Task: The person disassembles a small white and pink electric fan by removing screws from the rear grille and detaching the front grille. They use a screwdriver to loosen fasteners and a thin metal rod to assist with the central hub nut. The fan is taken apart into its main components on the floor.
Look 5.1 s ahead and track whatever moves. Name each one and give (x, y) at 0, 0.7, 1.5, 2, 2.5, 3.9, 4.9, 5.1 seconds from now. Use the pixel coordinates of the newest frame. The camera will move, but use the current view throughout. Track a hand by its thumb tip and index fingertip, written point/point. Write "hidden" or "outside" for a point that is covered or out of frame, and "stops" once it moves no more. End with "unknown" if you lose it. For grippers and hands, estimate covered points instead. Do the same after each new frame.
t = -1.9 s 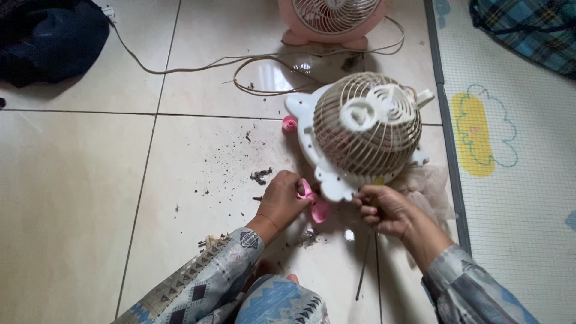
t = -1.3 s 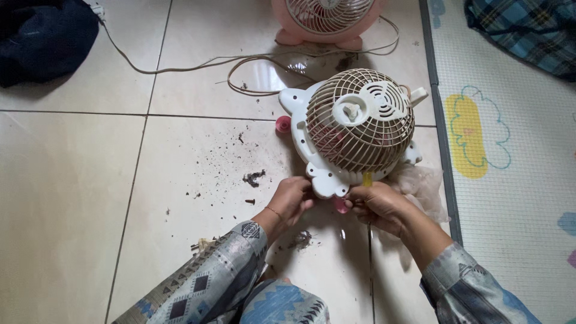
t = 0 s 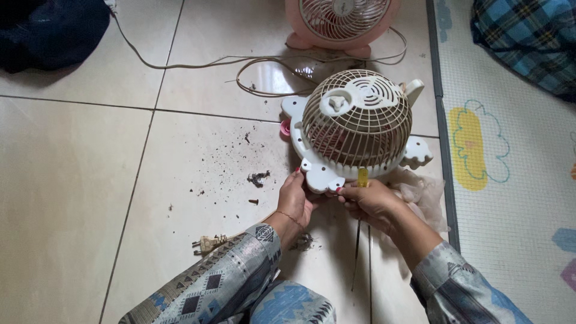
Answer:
pink plastic bow: hidden hidden hidden (337, 195) (336, 201) (320, 191) (312, 152) (310, 142)
yellow-handled screwdriver: (360, 212) (366, 217) (367, 217) (379, 217) (375, 219) (379, 223) (372, 223) (389, 185)
left hand: (297, 171)/(309, 167) (309, 177)/(325, 171) (322, 177)/(321, 172) (326, 180)/(321, 179) (320, 194)/(338, 187) (307, 170)/(334, 166) (312, 171)/(332, 177) (314, 166)/(321, 167)
right hand: (339, 190)/(336, 194) (347, 191)/(343, 190) (348, 189)/(343, 188) (361, 184)/(358, 187) (358, 188)/(356, 191) (359, 195)/(357, 196) (348, 200)/(344, 204) (373, 184)/(375, 174)

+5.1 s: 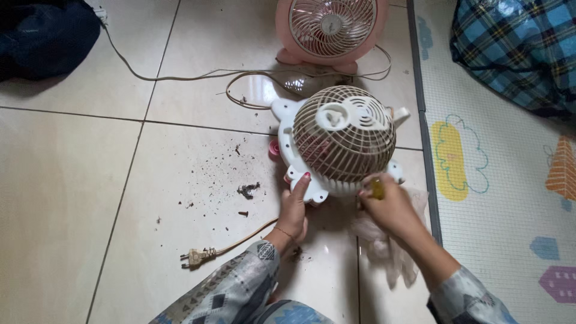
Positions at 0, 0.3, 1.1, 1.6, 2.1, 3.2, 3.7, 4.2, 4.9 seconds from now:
white and pink fan: (340, 140) (347, 130) (354, 120) (348, 118) (348, 118) (349, 116) (348, 113) (348, 110) (341, 102)
pink plastic bow: (301, 152) (299, 137) (332, 140) (334, 156) (339, 160) (337, 156) (340, 148) (347, 136) (303, 119)
yellow-handled screwdriver: (377, 193) (392, 179) (400, 182) (389, 183) (387, 181) (383, 182) (378, 180) (368, 180) (358, 123)
left hand: (305, 175)/(312, 175) (321, 157)/(299, 143) (326, 137)/(338, 142) (323, 162)/(331, 153) (326, 155)/(329, 149) (331, 166)/(328, 155) (338, 167)/(327, 135) (351, 182)/(337, 125) (323, 148)/(297, 110)
right hand: (362, 193)/(364, 183) (379, 176)/(389, 149) (376, 161)/(372, 149) (366, 166)/(366, 153) (366, 166)/(368, 151) (364, 164)/(365, 146) (361, 167)/(362, 149) (365, 168)/(367, 141) (332, 121)/(329, 111)

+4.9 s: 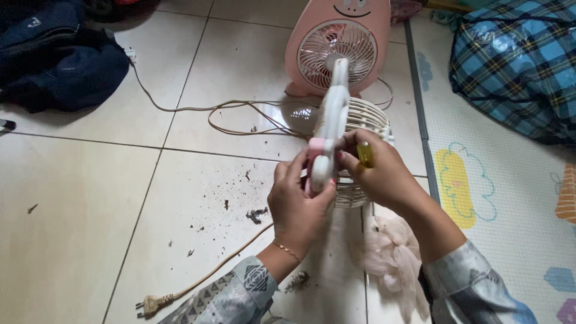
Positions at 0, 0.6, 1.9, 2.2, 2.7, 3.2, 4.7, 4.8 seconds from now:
white and pink fan: (349, 140) (324, 161) (316, 172) (317, 171) (318, 171) (318, 170) (321, 175) (321, 175)
pink plastic bow: (314, 155) (272, 196) hidden hidden hidden hidden hidden hidden
yellow-handled screwdriver: (365, 158) (324, 200) (348, 162) (342, 184) (346, 191) (334, 190) (314, 189) (308, 193)
left hand: (333, 182)/(308, 146) (299, 213)/(290, 203) (287, 216)/(281, 201) (286, 216)/(280, 199) (284, 215)/(279, 199) (284, 216)/(280, 201) (290, 221)/(284, 205) (290, 221)/(284, 205)
right hand: (341, 156)/(338, 147) (318, 209)/(304, 197) (334, 151)/(330, 163) (342, 180)/(348, 177) (343, 194)/(356, 181) (323, 200)/(334, 183) (305, 195)/(310, 173) (303, 197)/(301, 185)

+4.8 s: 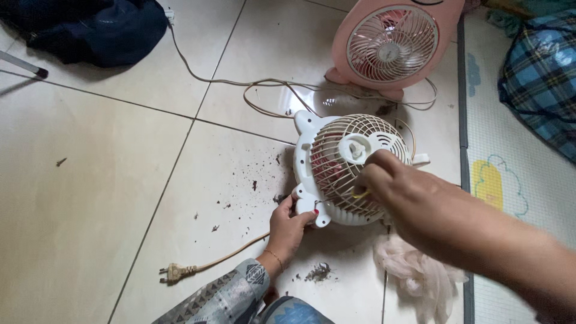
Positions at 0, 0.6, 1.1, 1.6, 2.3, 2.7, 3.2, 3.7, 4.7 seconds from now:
yellow-handled screwdriver: (358, 191) (354, 190) (363, 185) (358, 191) (367, 183) (365, 179) (366, 187) (371, 186) (362, 191)
right hand: (353, 194)/(350, 180) (365, 192)/(380, 192) (366, 191)/(382, 190) (377, 199)/(393, 195) (362, 177)/(362, 160) (364, 176)/(357, 157) (372, 188)/(362, 153) (365, 199)/(383, 181) (371, 193)/(391, 188)

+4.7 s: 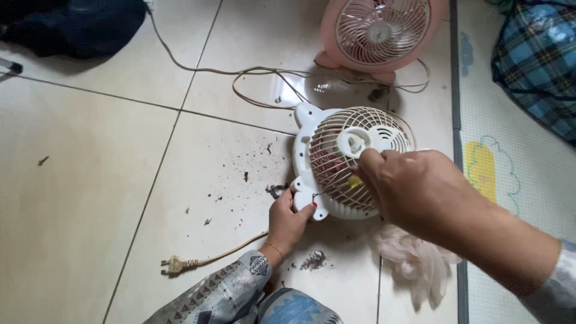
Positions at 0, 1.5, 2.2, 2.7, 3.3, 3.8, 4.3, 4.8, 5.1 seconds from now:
white and pink fan: (351, 162) (353, 163) (352, 162) (352, 163) (353, 163) (354, 163) (342, 148) (347, 171) (348, 170)
yellow-handled screwdriver: (354, 182) (353, 181) (348, 179) (355, 171) (365, 164) (443, 136) (416, 140) (403, 182) (399, 192)
left hand: (314, 204)/(308, 193) (315, 204)/(309, 189) (315, 205)/(307, 191) (317, 204)/(309, 192) (315, 204)/(309, 188) (313, 196)/(302, 188) (288, 161)/(286, 149) (308, 120)/(302, 110) (300, 112)/(304, 98)
right hand: (363, 183)/(383, 177) (365, 175)/(381, 180) (350, 168)/(372, 169) (376, 178)/(355, 154) (364, 172)/(361, 172) (490, 106)/(465, 118) (386, 164)/(400, 121) (372, 194)/(412, 170) (364, 198)/(413, 190)

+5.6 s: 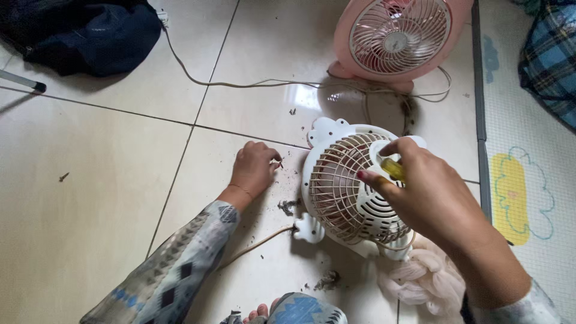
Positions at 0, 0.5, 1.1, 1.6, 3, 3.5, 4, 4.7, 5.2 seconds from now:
yellow-handled screwdriver: (393, 169) (365, 182) (337, 240) (330, 243) (344, 245) (424, 246) (403, 250) (358, 242) (356, 241)
small screw: (280, 164) (291, 187) (310, 224) hidden hidden hidden (326, 240) (326, 244) (326, 246)
left hand: (277, 165)/(278, 161) (282, 163)/(280, 163) (307, 226)/(308, 222) (299, 214)/(295, 203) (318, 226)/(312, 218) (318, 226)/(318, 221) stops
right hand: (355, 174)/(387, 154) (338, 187)/(358, 177) (317, 236)/(315, 224) (316, 238)/(320, 229) (332, 242)/(335, 235) (428, 240)/(412, 243) (409, 254)/(423, 239) (373, 258)/(362, 231) (384, 248)/(358, 225)

